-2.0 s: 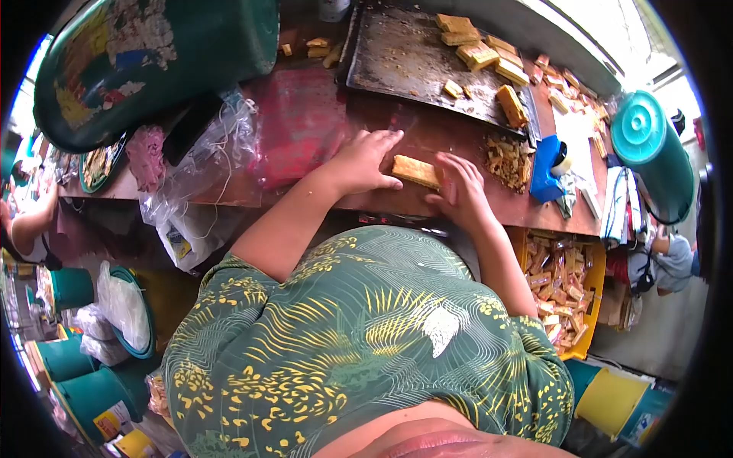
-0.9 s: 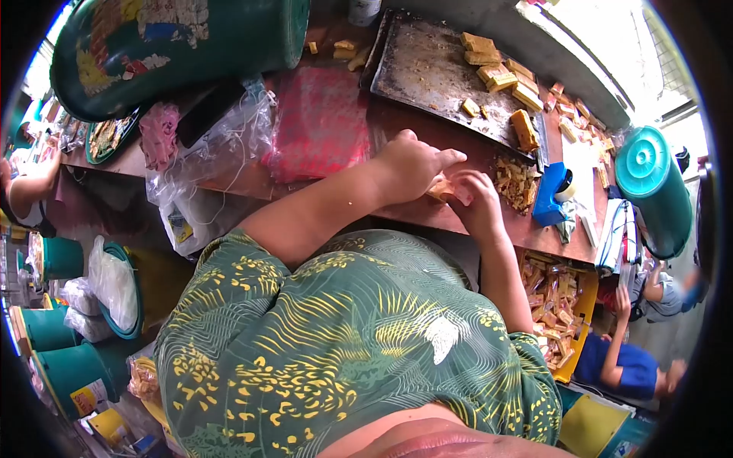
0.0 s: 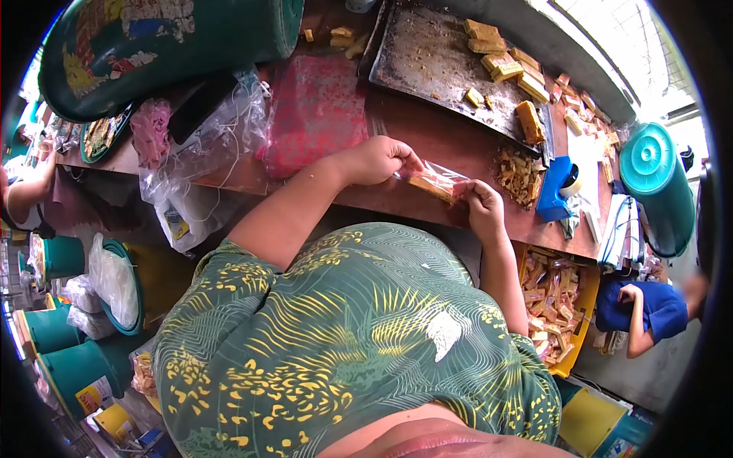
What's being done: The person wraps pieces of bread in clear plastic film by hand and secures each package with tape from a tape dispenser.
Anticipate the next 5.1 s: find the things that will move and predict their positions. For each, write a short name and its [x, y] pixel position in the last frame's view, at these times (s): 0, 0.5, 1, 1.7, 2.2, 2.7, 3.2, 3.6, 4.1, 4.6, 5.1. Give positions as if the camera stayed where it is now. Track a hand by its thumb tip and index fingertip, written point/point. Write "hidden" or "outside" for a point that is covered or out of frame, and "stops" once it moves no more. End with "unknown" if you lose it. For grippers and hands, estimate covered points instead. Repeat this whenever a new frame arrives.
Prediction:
golden bread piece: [433, 185] [434, 180] [437, 182] [472, 161] [461, 181] [492, 195] [496, 198] [498, 201] [498, 199] stops
clear plastic film sheet with red print: [438, 179] [434, 181] [436, 184] [468, 161] [445, 184] [450, 188] stops
left hand: [409, 169]/[420, 169] [401, 169]/[395, 167] [396, 182]/[399, 181] [444, 158]/[451, 142] [446, 214]/[452, 162] [443, 209]/[456, 164] stops
right hand: [461, 188]/[457, 190] [459, 196]/[468, 193] [462, 210]/[457, 203] [464, 198]/[492, 169] [448, 204]/[452, 197] [571, 208]/[564, 205] [565, 199]/[563, 199] [561, 195]/[559, 196] [557, 224]/[555, 224] [558, 215]/[555, 218] [554, 216]/[554, 223]

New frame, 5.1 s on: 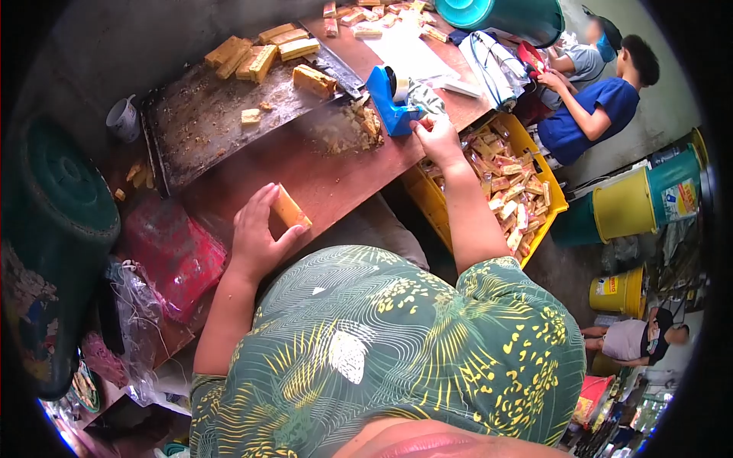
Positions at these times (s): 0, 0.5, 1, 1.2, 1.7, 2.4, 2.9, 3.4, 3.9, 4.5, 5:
left hand: [299, 229]/[276, 189] [296, 227]/[274, 189] [283, 226]/[276, 190] [287, 226]/[276, 201] [294, 229]/[278, 209] [303, 232]/[283, 213] [219, 287]/[227, 259] [279, 431]/[284, 425] [293, 442]/[335, 418] [273, 443]/[307, 433] [258, 452]/[268, 449]
right hand: [409, 124]/[416, 128] [328, 233]/[323, 226] [310, 172]/[311, 146] [420, 94]/[422, 89] [421, 124]/[429, 131] [317, 223]/[321, 205] [371, 108]/[376, 94] [310, 195]/[308, 189] [318, 194]/[316, 186] stops

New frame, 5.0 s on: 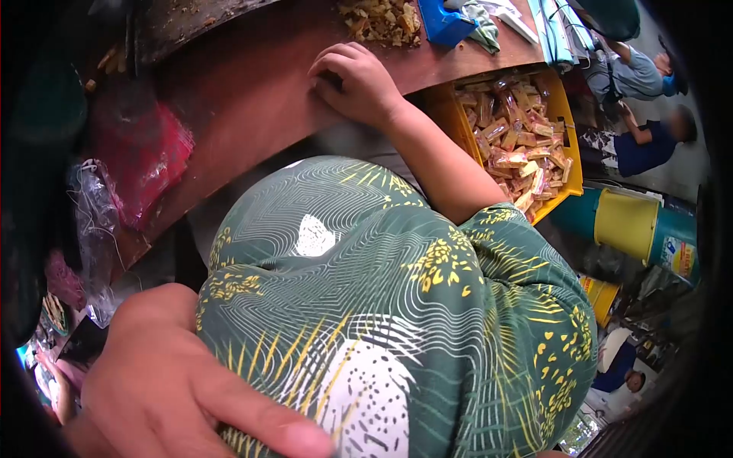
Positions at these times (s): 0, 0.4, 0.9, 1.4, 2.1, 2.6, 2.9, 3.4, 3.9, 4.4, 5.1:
golden bread piece: hidden hidden hidden outside outside [322, 19] [323, 25] [315, 30] [315, 26] [318, 24] [321, 28]
right hand: [321, 81]/[318, 73] [313, 80]/[312, 73] [312, 83]/[309, 75] outside outside [346, 19]/[318, 7] [339, 29]/[321, 9] [323, 38]/[312, 16] [328, 29]/[312, 13] [328, 29]/[316, 7] [319, 39]/[316, 7]

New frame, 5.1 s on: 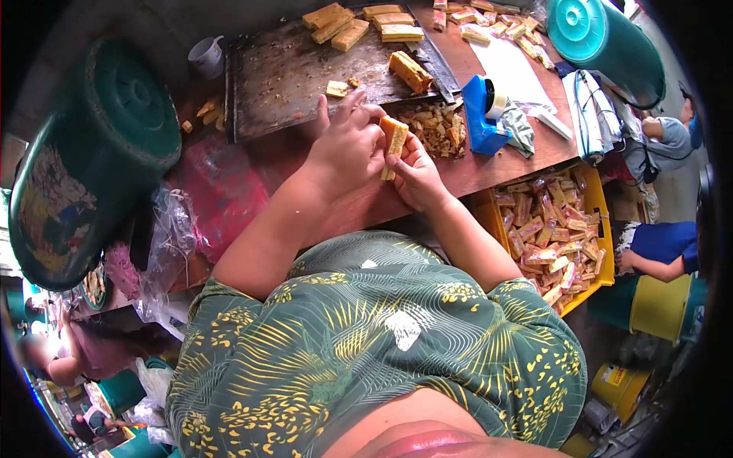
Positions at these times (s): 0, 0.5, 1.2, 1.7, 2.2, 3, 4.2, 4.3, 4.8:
golden bread piece: [392, 147] [375, 166] [370, 151] [384, 144] [347, 174] [333, 193] stops
clear plastic film sheet with red print: hidden hidden [232, 194] [246, 182] [310, 195] [329, 184] [340, 164] [347, 165] [342, 177]
left hand: [380, 149]/[375, 145] [338, 110]/[336, 95] [237, 184]/[228, 189] [249, 167]/[253, 153] [315, 218]/[295, 173] [309, 152]/[298, 141] [326, 167]/[319, 160] [331, 169]/[326, 158] [339, 189]/[343, 133]
right hand: [390, 156]/[389, 125] [377, 179]/[392, 142] [376, 172]/[377, 139] [386, 166]/[394, 136] [363, 188]/[356, 153] [372, 238]/[364, 225] [379, 231]/[369, 224] [365, 211]/[361, 201] [355, 186]/[351, 180]

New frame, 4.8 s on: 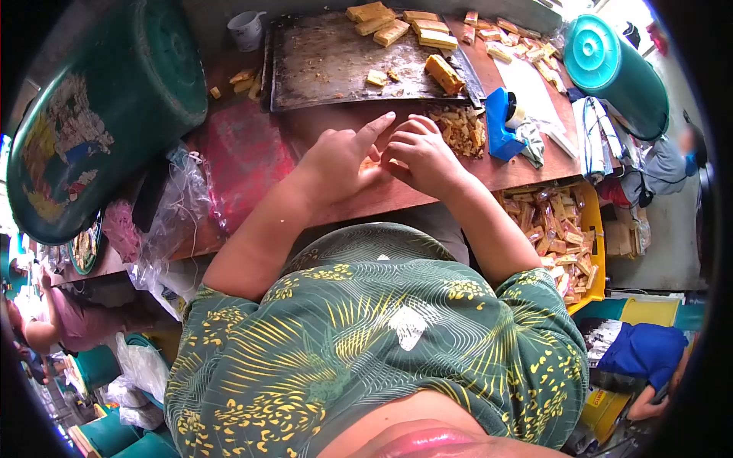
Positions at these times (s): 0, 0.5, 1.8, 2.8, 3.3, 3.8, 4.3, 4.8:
golden bread piece: [369, 167] [371, 169] [365, 172] [382, 167] [388, 171] [386, 171] [383, 168] [391, 175]
clear plastic film sheet with red print: [376, 158] [373, 170] [367, 173] [380, 169] [384, 173] [385, 173] [382, 170] [389, 178]
left hand: [377, 167]/[390, 115] [360, 176]/[371, 129] [330, 183]/[331, 177] [376, 178]/[377, 145] [390, 199]/[387, 150] [387, 194]/[383, 151] [379, 185]/[383, 150] [375, 184]/[378, 158]
right hand: [389, 167]/[387, 160] [388, 177]/[391, 166] [403, 175]/[398, 174] [391, 202]/[386, 197] [528, 130]/[534, 124] [516, 148]/[519, 160] [384, 203]/[386, 183] [530, 130]/[535, 128]

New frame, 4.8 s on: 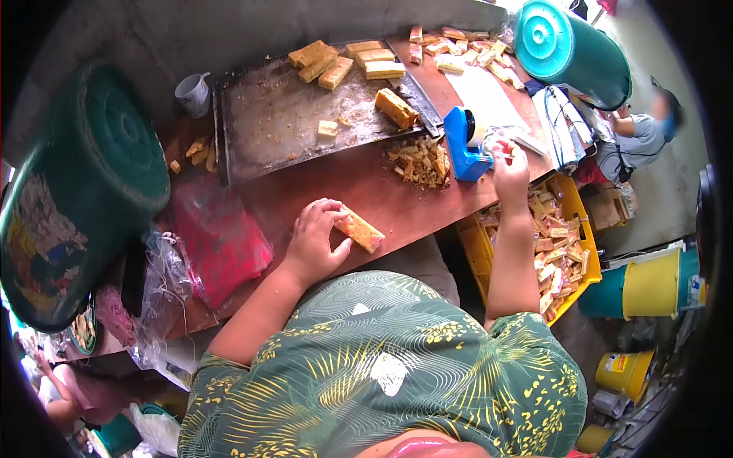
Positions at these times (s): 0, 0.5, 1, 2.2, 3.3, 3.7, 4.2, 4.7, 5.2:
golden bread piece: [359, 229] [360, 231] [347, 240] hidden hidden hidden hidden hidden hidden
golden bread piece: [336, 73] [336, 73] [336, 73] [331, 77] [400, 170] [400, 174] [399, 173] [372, 224] [369, 183]
clear plastic film sheet with red print: [359, 229] [360, 231] [347, 240] hidden hidden hidden hidden hidden hidden
clear plastic film sheet with red print: hidden hidden hidden hidden hidden [222, 235] [221, 234] [321, 228] [348, 238]
left hand: [345, 241]/[342, 215] [351, 245]/[343, 222] [361, 249]/[345, 229] [335, 217]/[335, 210] [239, 230]/[231, 236] [241, 242]/[234, 243] [210, 227]/[218, 229] [349, 252]/[343, 237] [342, 254]/[333, 219]
right hand: [493, 145]/[498, 141] [484, 172]/[489, 180] [343, 237]/[354, 233] [352, 70]/[338, 53] [415, 175]/[396, 170] [415, 178]/[396, 170] [413, 177]/[394, 171] [387, 229]/[367, 213] [376, 202]/[369, 175]

